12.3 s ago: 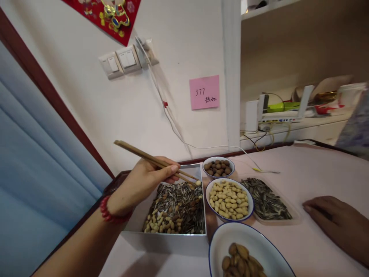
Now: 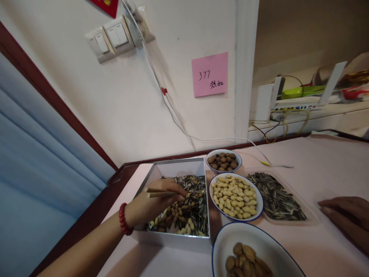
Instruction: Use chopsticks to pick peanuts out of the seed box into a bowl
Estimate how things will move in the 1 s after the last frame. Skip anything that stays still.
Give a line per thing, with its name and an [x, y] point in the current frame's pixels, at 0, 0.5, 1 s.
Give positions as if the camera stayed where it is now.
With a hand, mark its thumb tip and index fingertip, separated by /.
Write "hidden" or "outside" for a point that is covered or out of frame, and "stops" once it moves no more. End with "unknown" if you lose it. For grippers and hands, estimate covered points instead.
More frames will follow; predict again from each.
pair of wooden chopsticks: [166, 193] [171, 190] [164, 179]
left hand: [183, 195]/[189, 196] [187, 194]/[191, 195] [182, 185]/[179, 187]

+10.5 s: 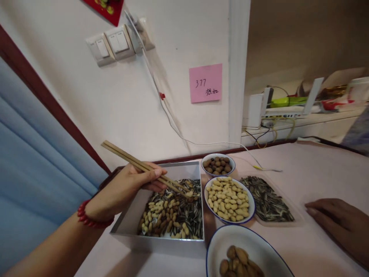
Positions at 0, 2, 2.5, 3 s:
pair of wooden chopsticks: [147, 169] [152, 193] [146, 189] [140, 180]
left hand: [165, 171]/[166, 173] [164, 199]/[167, 200] [161, 197]/[160, 198] [150, 176]/[154, 175]

